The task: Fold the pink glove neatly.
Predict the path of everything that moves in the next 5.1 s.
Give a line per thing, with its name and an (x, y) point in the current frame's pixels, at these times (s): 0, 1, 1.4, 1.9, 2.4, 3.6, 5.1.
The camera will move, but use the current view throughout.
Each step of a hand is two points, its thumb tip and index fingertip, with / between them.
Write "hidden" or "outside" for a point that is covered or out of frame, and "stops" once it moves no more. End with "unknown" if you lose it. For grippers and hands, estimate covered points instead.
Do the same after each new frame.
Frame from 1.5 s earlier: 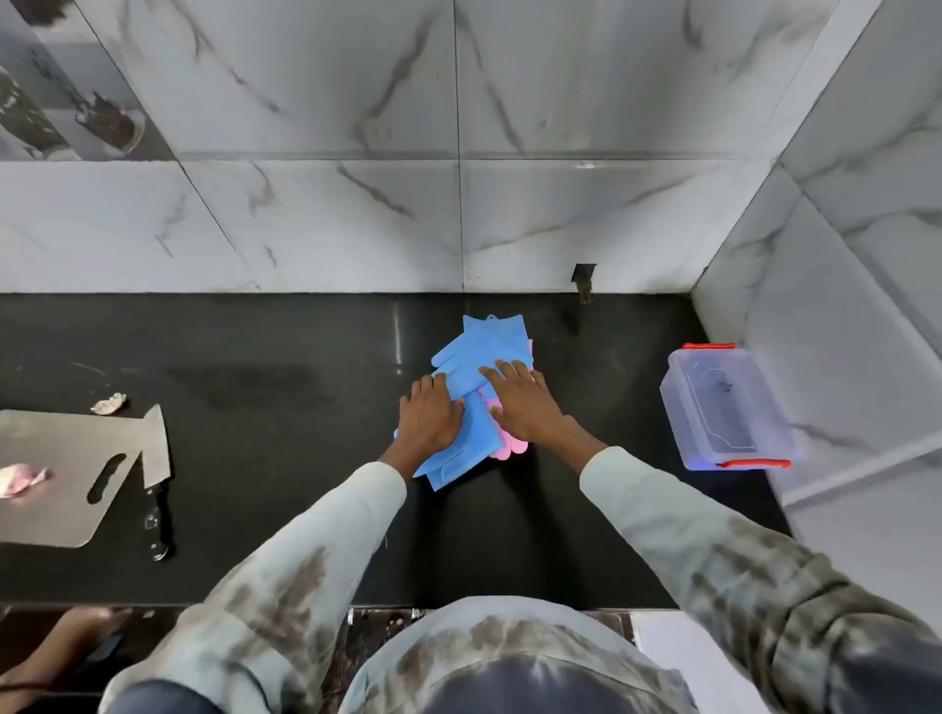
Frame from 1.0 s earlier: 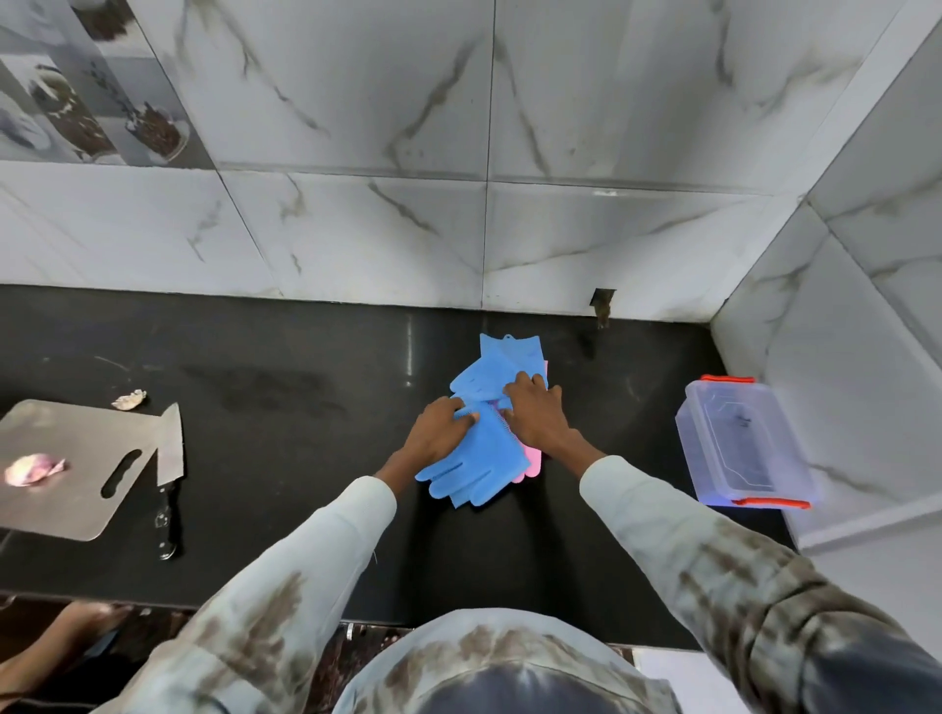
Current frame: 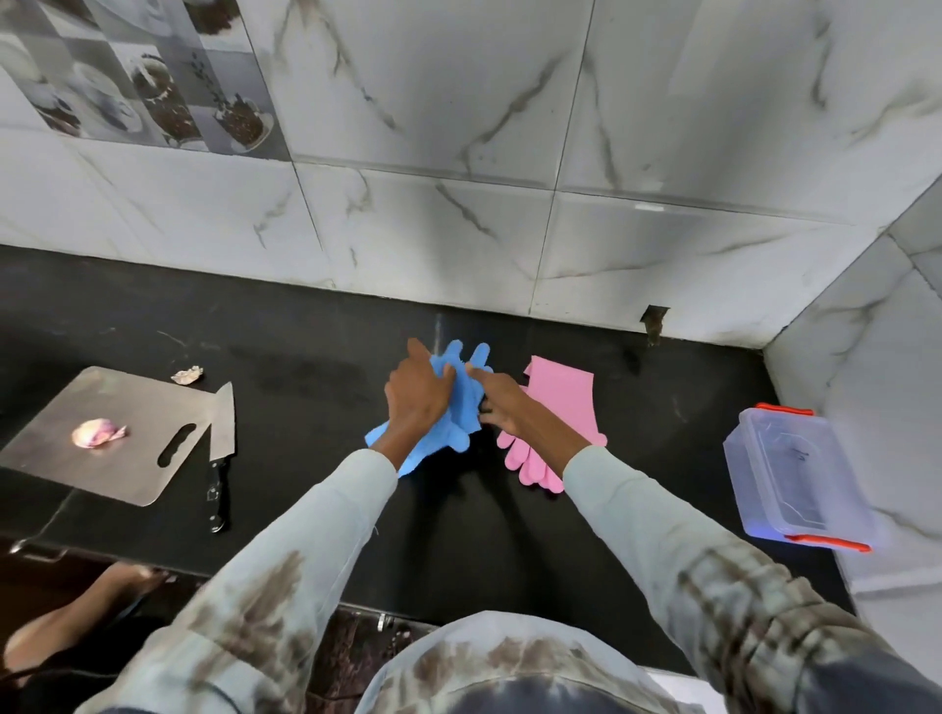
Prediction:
pink rubber glove: (559, 405) (566, 425) (572, 428) (658, 445) (656, 398) (571, 459) (619, 487)
pink rubber glove: hidden hidden hidden (709, 500) (709, 500) (644, 460) (750, 407)
blue rubber glove: (453, 412) (440, 430) stops
blue rubber glove: (427, 427) (425, 406) stops
left hand: (450, 365)/(426, 363) (531, 425)/(531, 405) (532, 444)/(548, 416) (635, 476)/(638, 456) (622, 397)/(610, 356) (547, 435)/(534, 403) (629, 400)/(606, 390)
right hand: (467, 369)/(467, 380) (601, 458)/(589, 425) (605, 453)/(595, 439) (685, 437)/(691, 428) (687, 382)/(671, 390) (634, 457)/(656, 457) (650, 416)/(655, 420)

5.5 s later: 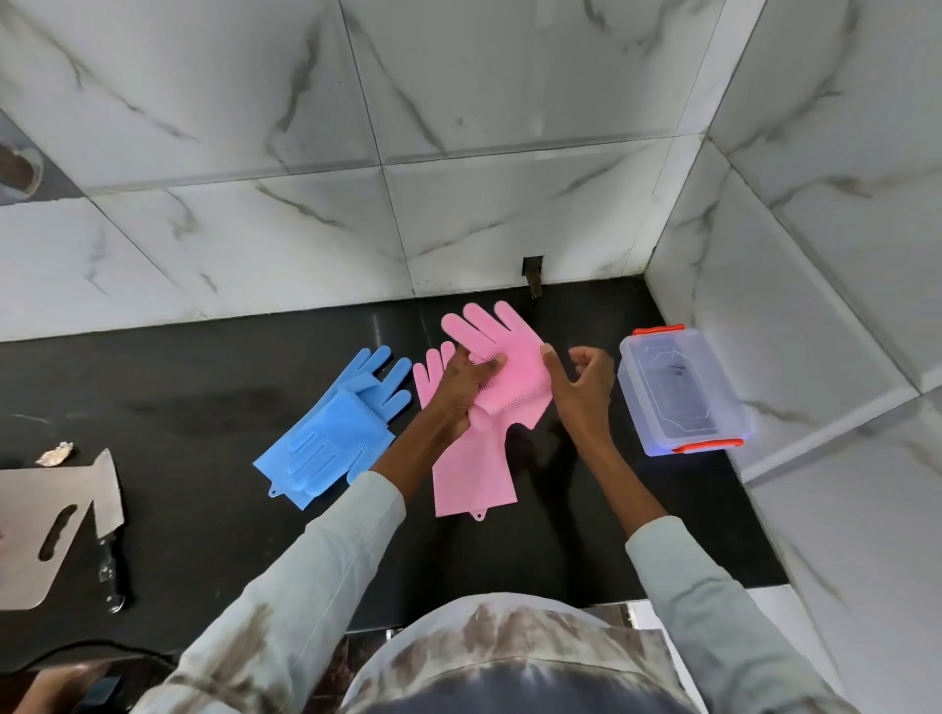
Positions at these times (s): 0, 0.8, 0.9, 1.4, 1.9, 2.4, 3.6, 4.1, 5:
pink rubber glove: (471, 464) (471, 464) (469, 437) (465, 433) (469, 434) (466, 432) (463, 431) (494, 419) (430, 447)
pink rubber glove: (508, 375) (535, 397) (539, 418) (541, 426) (543, 428) (540, 425) (537, 418) (438, 426) (449, 421)
left hand: (502, 357)/(491, 343) (489, 355)/(455, 319) (467, 390)/(436, 366) (441, 450)/(431, 401) (447, 452)/(437, 405) (436, 448)/(434, 405) (435, 429)/(434, 403) (423, 400)/(437, 420) (436, 409)/(428, 409)
right hand: (544, 349)/(563, 356) (544, 383)/(545, 381) (546, 406)/(554, 409) (558, 420)/(569, 409) (570, 410)/(582, 413) (576, 409)/(589, 410) (562, 392)/(570, 389) (433, 426)/(439, 407) (501, 406)/(510, 404)

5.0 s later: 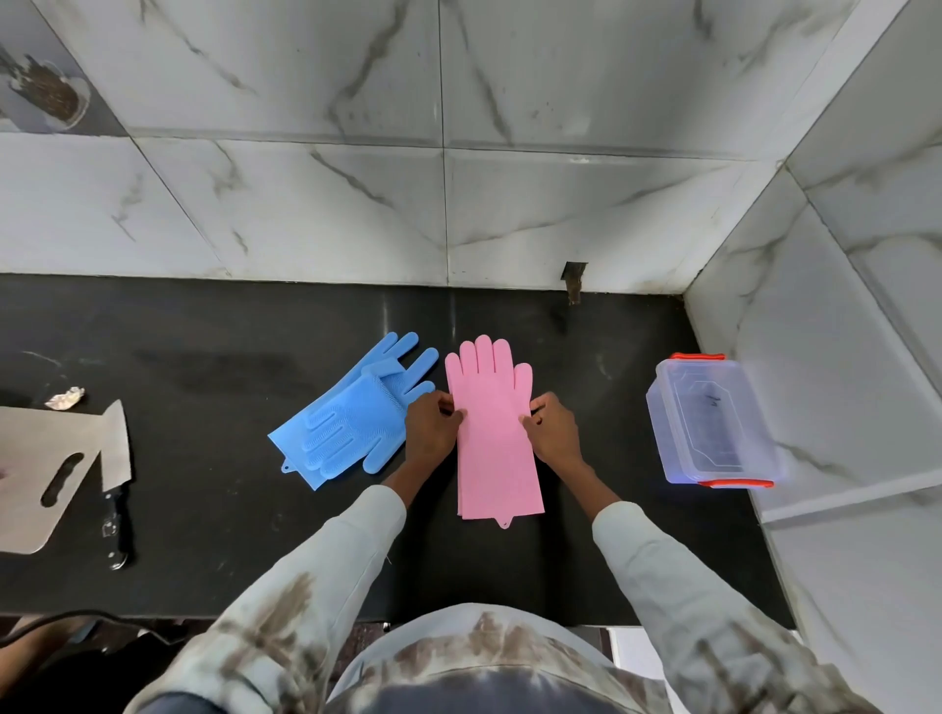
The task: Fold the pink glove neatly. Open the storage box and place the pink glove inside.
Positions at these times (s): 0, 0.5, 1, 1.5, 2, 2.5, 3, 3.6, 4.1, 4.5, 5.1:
pink rubber glove: (461, 449) (465, 443) (469, 450) (477, 478) (492, 473) (504, 457) (503, 428) (509, 414) (505, 403) (505, 399) (492, 422)
pink rubber glove: (495, 431) (496, 425) (497, 428) (500, 427) (502, 425) (495, 406) hidden hidden hidden hidden hidden
left hand: (462, 406)/(453, 404) (453, 398)/(449, 403) (467, 409)/(446, 405) (457, 430)/(467, 433) (483, 459)/(498, 430) (468, 429)/(482, 433) (474, 409)/(468, 425) (511, 439)/(506, 393) (515, 433)/(508, 389) (516, 440)/(511, 388) (578, 424)/(572, 390)
right hand: (528, 413)/(536, 411) (528, 400)/(534, 399) (524, 411)/(538, 410) (531, 439)/(542, 424) (550, 436)/(535, 439) (528, 447)/(523, 449) (535, 429)/(534, 444) (525, 427)/(533, 400) (512, 424)/(527, 387) (513, 420)/(527, 384) (632, 410)/(653, 378)

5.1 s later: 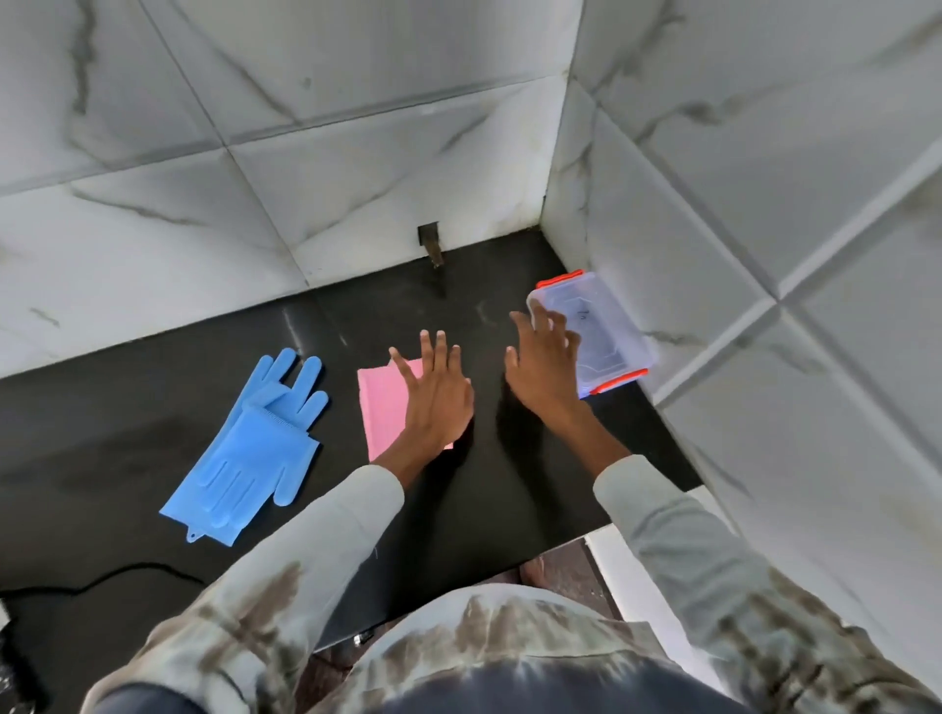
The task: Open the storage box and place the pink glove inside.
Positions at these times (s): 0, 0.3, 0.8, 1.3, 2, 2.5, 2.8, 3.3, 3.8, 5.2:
clear storage box with red latches: (593, 337) (593, 337) (505, 359) (509, 362) (510, 360) (515, 366) (515, 367) (521, 373) (520, 369) (509, 372)
clear plastic box lid: (596, 330) (596, 330) (504, 353) (507, 357) (505, 357) (509, 364) (508, 365) (510, 367) (511, 362) (566, 358)
left hand: (467, 382)/(454, 351) (552, 361)/(543, 329) (496, 371)/(473, 341) (507, 383)/(474, 336) (496, 371)/(471, 331) (499, 377)/(475, 339) (500, 376)/(477, 338) (495, 377)/(464, 338) (458, 378)/(477, 380) (457, 381)/(451, 379)
right hand: (508, 350)/(518, 314) (591, 363)/(597, 327) (508, 387)/(503, 361) (526, 399)/(545, 382) (539, 318)/(540, 310) (495, 303)/(506, 301) (496, 296)/(508, 303) (498, 363)/(517, 323) (471, 416)/(497, 341) (568, 374)/(575, 329)

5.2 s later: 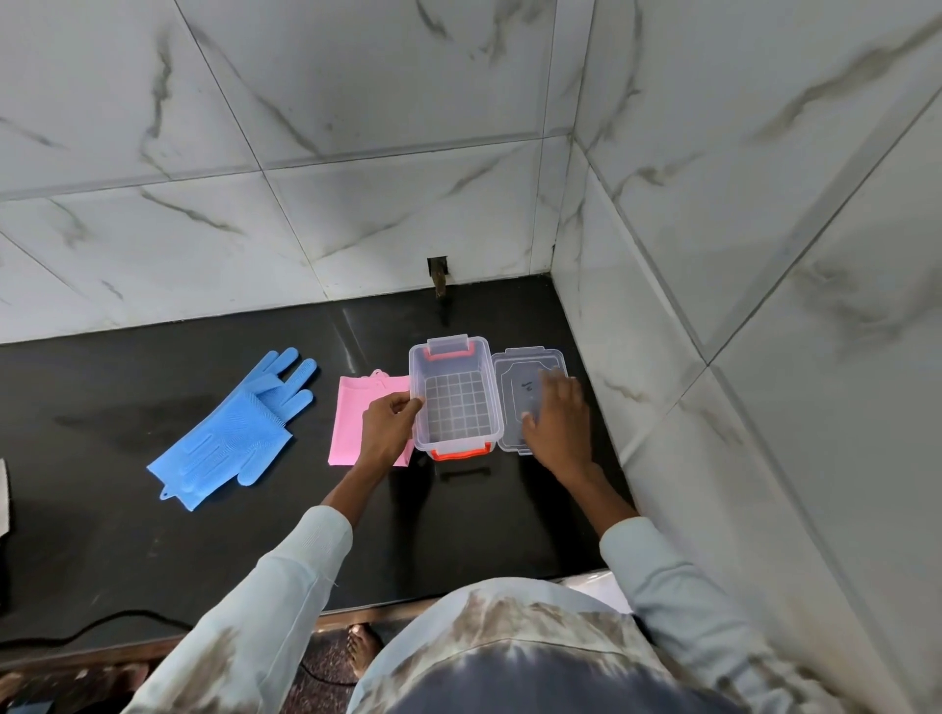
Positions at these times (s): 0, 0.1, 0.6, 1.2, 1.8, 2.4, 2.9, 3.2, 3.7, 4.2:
pink rubber glove: (358, 412) (358, 412) (358, 412) (358, 412) (348, 412) (383, 341) (441, 377) (441, 382) (439, 392) (435, 398)
pink rubber glove: hidden hidden hidden (401, 419) (417, 376) (433, 332) (483, 358) hidden hidden hidden
clear plastic box lid: (531, 397) (535, 397) (554, 395) stops
left hand: (418, 398)/(419, 397) (418, 398)/(419, 397) (407, 392)/(416, 397) (357, 409)/(325, 401) (352, 399)/(346, 403) (375, 332)/(367, 332) (431, 364)/(410, 346) (427, 375)/(408, 342) (419, 398)/(407, 364) (420, 399)/(408, 377)
right hand: (529, 413)/(546, 371) (508, 425)/(522, 381) (536, 424)/(543, 387) (440, 388)/(443, 353) (385, 410)/(380, 382) (419, 331)/(432, 337) (475, 361)/(496, 352) (467, 371)/(490, 355) (465, 376)/(488, 362) (442, 381)/(467, 374)

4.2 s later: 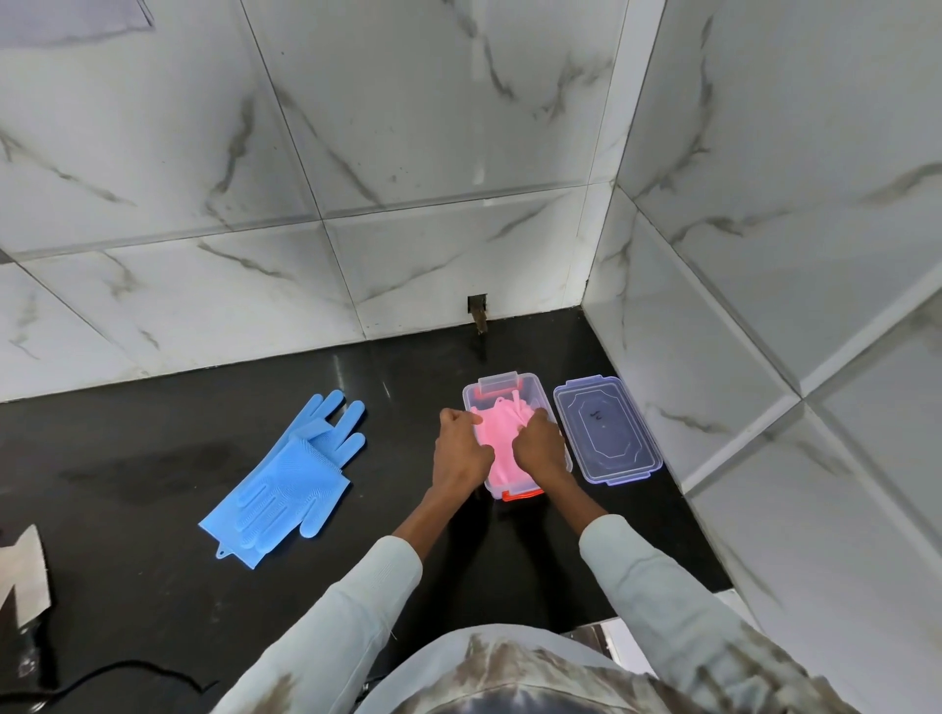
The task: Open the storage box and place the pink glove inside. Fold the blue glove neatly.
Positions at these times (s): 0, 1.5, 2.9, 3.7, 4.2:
pink rubber glove: (503, 437) (523, 444) stops
blue rubber glove: (289, 493) (289, 493) (360, 438) (420, 481) (406, 455)
left hand: (488, 439)/(472, 417) (422, 442)/(428, 425) (326, 436)/(342, 412) (401, 487)/(401, 464) (378, 481)/(370, 470)
right hand: (510, 420)/(529, 412) (474, 421)/(472, 398) (379, 417)/(371, 421) (393, 467)/(393, 459) (406, 505)/(402, 467)

